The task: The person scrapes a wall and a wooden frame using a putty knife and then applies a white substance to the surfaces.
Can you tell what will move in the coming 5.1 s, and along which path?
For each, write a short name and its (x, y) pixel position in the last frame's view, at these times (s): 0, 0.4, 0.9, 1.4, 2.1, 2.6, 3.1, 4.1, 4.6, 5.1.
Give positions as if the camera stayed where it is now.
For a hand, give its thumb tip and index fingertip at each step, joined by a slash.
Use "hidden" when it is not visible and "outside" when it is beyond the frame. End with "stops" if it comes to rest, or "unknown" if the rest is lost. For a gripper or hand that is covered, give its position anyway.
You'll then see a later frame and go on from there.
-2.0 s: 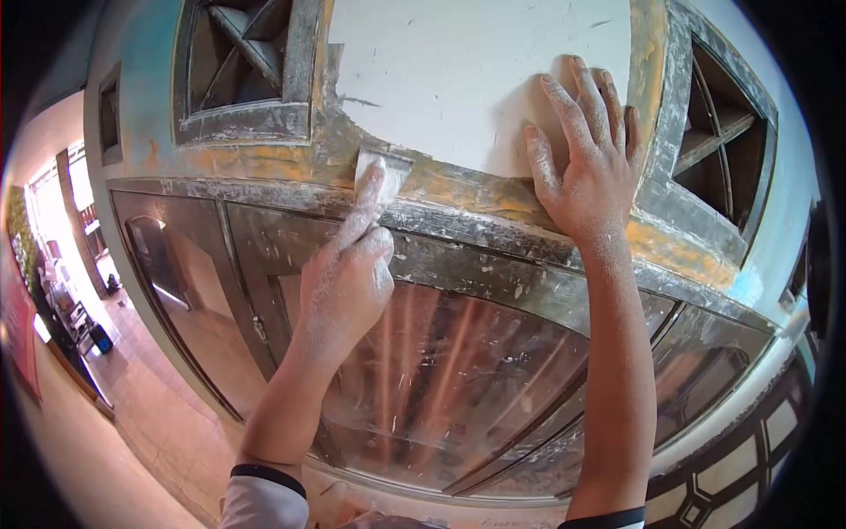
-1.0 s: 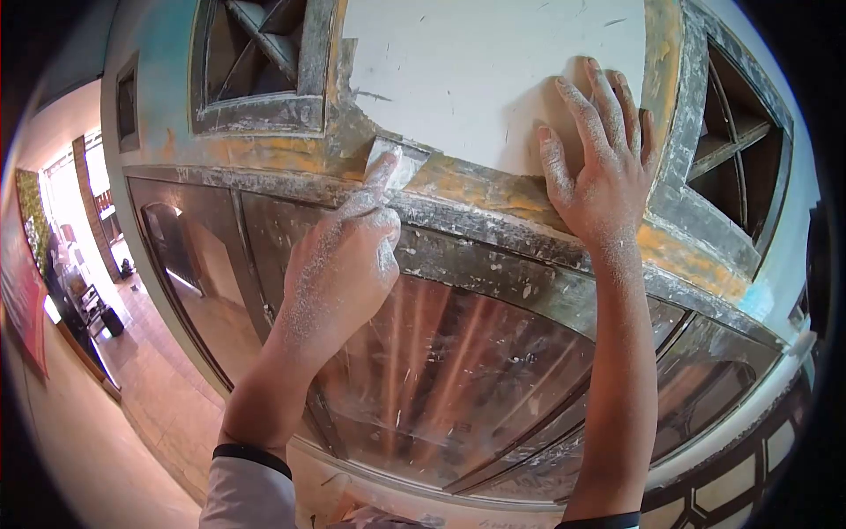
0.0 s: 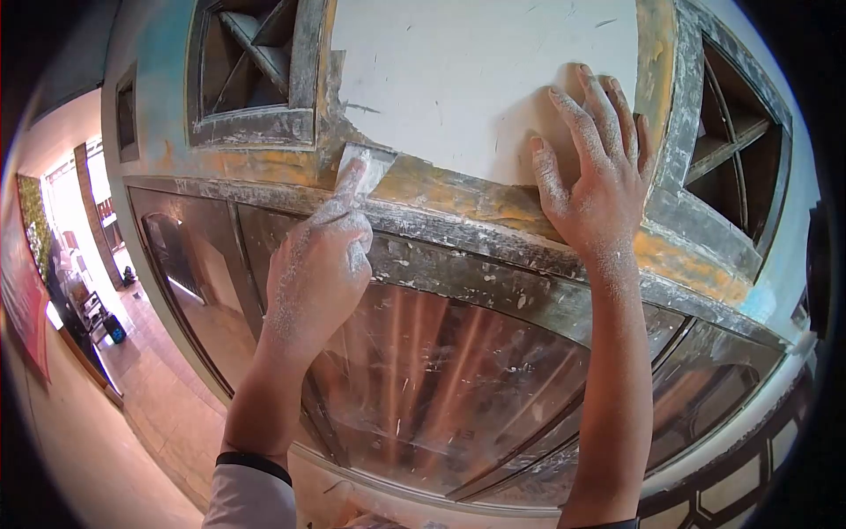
plaster-covered putty knife: (362, 176) (360, 180) (364, 181) (369, 182) (371, 178) (369, 192) (367, 182) (351, 156) stops
left hand: (345, 258)/(354, 244) (343, 257)/(353, 242) (348, 257)/(354, 246) (355, 235)/(365, 181) (361, 236)/(362, 191) (363, 240)/(364, 194) (342, 246)/(366, 192) (302, 211)/(341, 173) (307, 210)/(342, 170) (311, 212)/(344, 170)

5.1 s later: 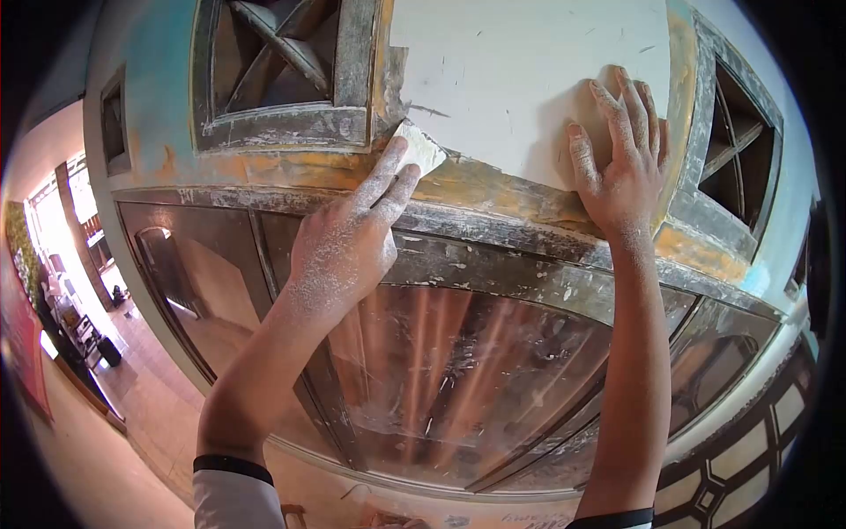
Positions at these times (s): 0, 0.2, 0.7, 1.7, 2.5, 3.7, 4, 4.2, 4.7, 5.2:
plaster-covered putty knife: (414, 156) (415, 157) (422, 168) (431, 171) (447, 184) (471, 191) (476, 191) (480, 193) (490, 195) (497, 200)
left hand: (369, 219)/(404, 173) (372, 222)/(407, 174) (390, 238)/(419, 187) (409, 242)/(429, 184) (429, 249)/(439, 191) (451, 258)/(464, 198) (455, 259)/(471, 196) (461, 263)/(476, 198) (473, 262)/(481, 203) (483, 268)/(487, 208)
right hand: (576, 127)/(592, 83) (575, 127)/(591, 83) (578, 128)/(594, 85) (596, 155)/(604, 106) (601, 158)/(608, 113) (604, 161)/(613, 118) (603, 161)/(613, 117) (602, 170)/(615, 124) unknown

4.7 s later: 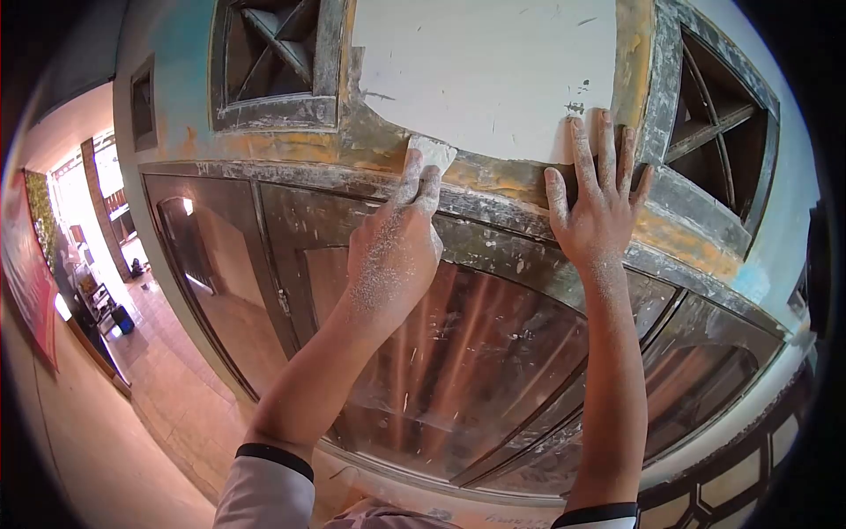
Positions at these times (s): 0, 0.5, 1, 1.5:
plaster-covered putty knife: (428, 164) (435, 168) (441, 169) (447, 170)
left hand: (410, 221)/(422, 171) (418, 227)/(428, 176) (425, 229)/(434, 175) (431, 232)/(440, 176)

